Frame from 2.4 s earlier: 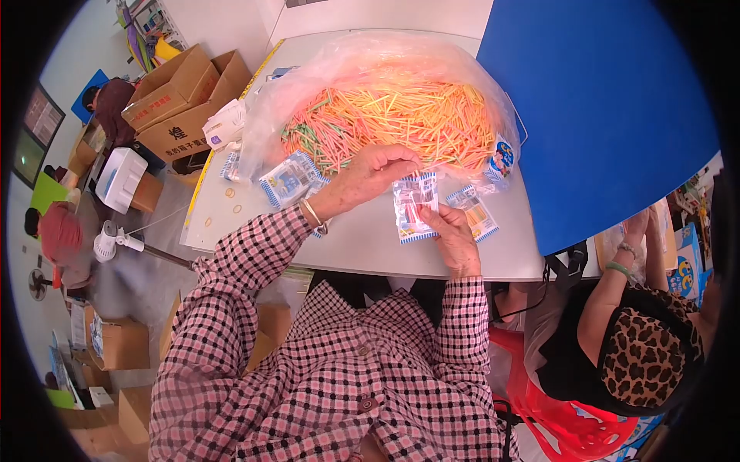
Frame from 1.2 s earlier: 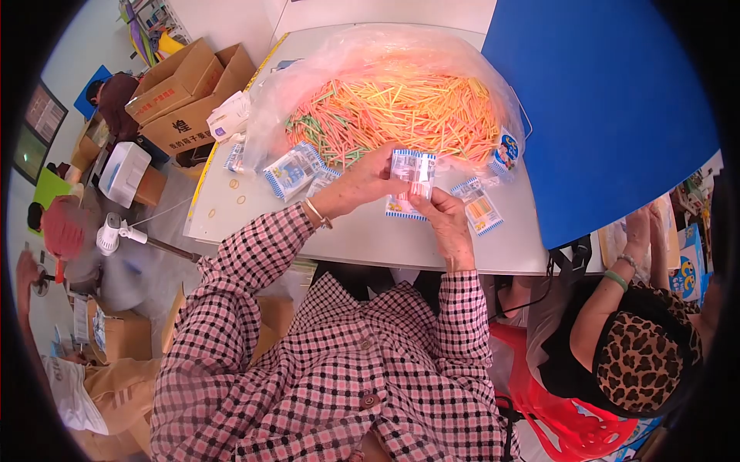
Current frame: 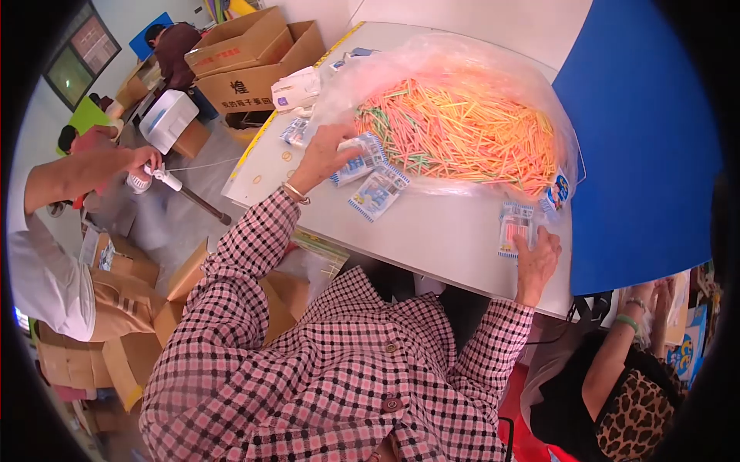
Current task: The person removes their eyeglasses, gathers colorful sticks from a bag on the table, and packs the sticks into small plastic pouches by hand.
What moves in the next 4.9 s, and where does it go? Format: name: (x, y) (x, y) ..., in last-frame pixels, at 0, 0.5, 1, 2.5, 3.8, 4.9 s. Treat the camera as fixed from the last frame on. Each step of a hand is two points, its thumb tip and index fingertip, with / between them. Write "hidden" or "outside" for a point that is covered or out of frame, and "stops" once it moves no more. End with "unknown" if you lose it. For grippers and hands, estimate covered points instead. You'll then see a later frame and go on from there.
small blue-and-white plastic pouch: (379, 191) (373, 197) (411, 204) (447, 215) (443, 215) (477, 157)
left hand: (363, 156)/(357, 139) (390, 188)/(392, 169) (428, 182)/(423, 176) (439, 129)/(455, 121) (463, 108)/(455, 103) (449, 138)/(460, 145)
right hand: (523, 236)/(537, 232) (444, 220)/(457, 210) (433, 204)/(433, 201) (454, 220)/(450, 218) (464, 216)/(461, 215) (477, 162)/(468, 151)

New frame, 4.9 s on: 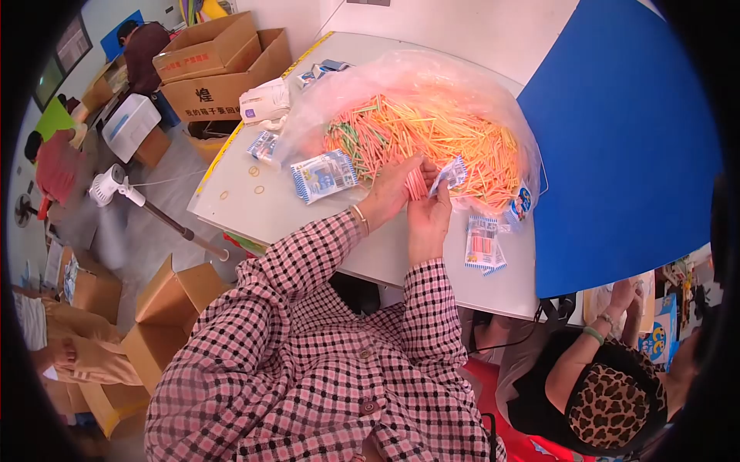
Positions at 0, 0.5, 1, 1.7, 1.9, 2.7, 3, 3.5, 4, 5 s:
small blue-and-white plastic pouch: (449, 177) (456, 184) (455, 176) (447, 179) (438, 206) (432, 229) (433, 223) (430, 219) (443, 219) (484, 241)
bunch of pink sticks: (415, 182) (430, 183) (422, 182) (407, 138) (422, 150) (439, 192) (432, 227) (427, 224) (446, 226) hidden
left hand: (421, 157)/(431, 164) (437, 152)/(441, 162) (432, 165)/(435, 166) (411, 118)/(417, 118) (425, 129)/(434, 133) (449, 194)/(456, 194) (443, 208)/(449, 196) (440, 209)/(451, 191) (436, 214)/(442, 192) (326, 172)/(322, 154)
right hand: (446, 179)/(437, 168) (451, 185)/(444, 172) (452, 179)/(447, 171) (456, 181)/(450, 181) (446, 206)/(440, 206) (441, 229)/(433, 223) (445, 223)/(435, 216) (433, 224)/(425, 218) (445, 223)/(438, 216) (483, 246)/(505, 235)

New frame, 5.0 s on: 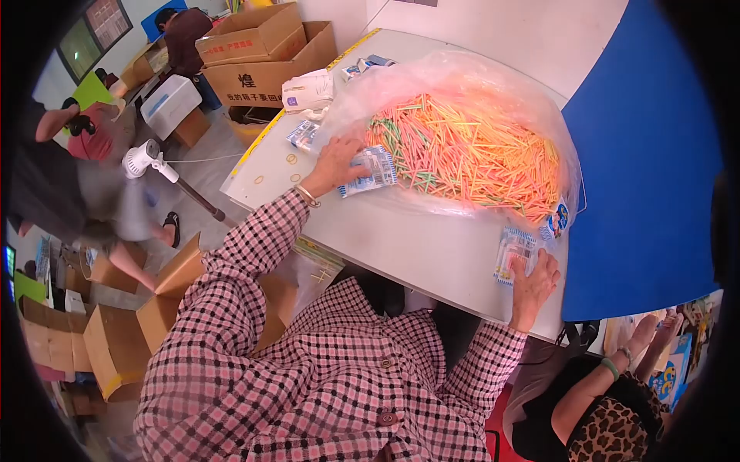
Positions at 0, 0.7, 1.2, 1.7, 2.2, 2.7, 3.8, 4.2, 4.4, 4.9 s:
small blue-and-white plastic pouch: (368, 170) (451, 192) (468, 234) (453, 234) (448, 230) (452, 233) (496, 195) (504, 191) (500, 197) (474, 223)
left hand: (365, 167)/(362, 149) (425, 182)/(426, 165) (450, 217)/(449, 209) (428, 170)/(435, 158) (415, 132)/(434, 122) (415, 130)/(421, 119) (466, 181)/(471, 181) (455, 158)/(461, 164) (448, 148)/(454, 156) (469, 135)/(480, 156)
right hand: (516, 260)/(539, 251) (428, 209)/(434, 204) (455, 230)/(455, 226) (449, 236)/(446, 236) (446, 236)/(446, 235) (446, 234)/(447, 238) (478, 197)/(473, 183) (496, 195)/(494, 186) (492, 198)/(491, 191) (465, 225)/(455, 218)

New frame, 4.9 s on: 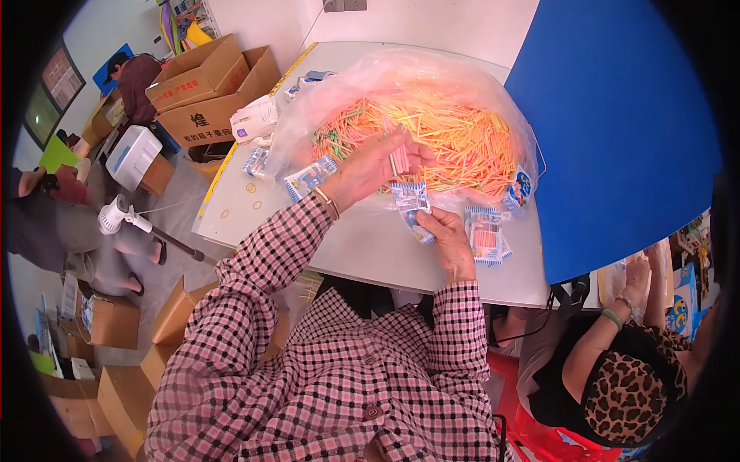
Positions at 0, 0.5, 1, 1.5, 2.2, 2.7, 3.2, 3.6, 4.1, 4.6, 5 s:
small blue-and-white plastic pouch: (414, 210) (416, 218) (417, 225) (418, 226) (418, 211) (416, 211) (413, 217) (415, 214) (416, 212) (419, 212) (476, 232)
bunch of pink and green sticks: (399, 161) (406, 182) (409, 189) (407, 197) (410, 215) (413, 212) (410, 220) (412, 218) (417, 216) (421, 216) hidden
left hand: (402, 128)/(417, 145) (417, 157)/(434, 181) (424, 166)/(439, 184) (422, 190)/(432, 195) (411, 192)/(422, 173) (417, 202)/(427, 174) (419, 210)/(429, 186) (410, 207)/(420, 184) (412, 206)/(418, 182) (414, 199)/(421, 178) (323, 172)/(319, 156)

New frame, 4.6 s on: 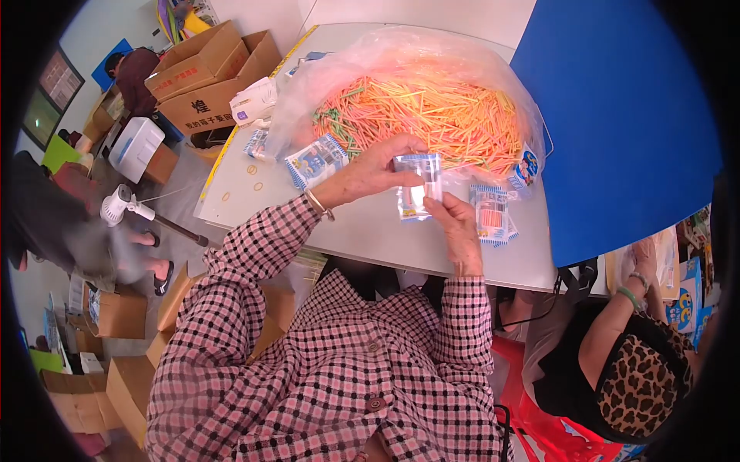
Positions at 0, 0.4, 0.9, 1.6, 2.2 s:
small blue-and-white plastic pouch: (419, 186) (481, 210) stops
small blue-and-white plastic pouch: (316, 162) (316, 162) (317, 151) (395, 172) (404, 193)
small blue-and-white plastic pouch: hidden hidden (322, 162) (347, 141) (336, 162)
left hand: (416, 175)/(423, 154) (323, 150)/(319, 134) (312, 145)/(306, 136) (343, 140)/(342, 131) (400, 176)/(398, 168)
right hand: (430, 202)/(424, 195) (485, 222)/(493, 218) (441, 203)/(462, 188) (397, 174)/(391, 170) (409, 198)/(406, 196)

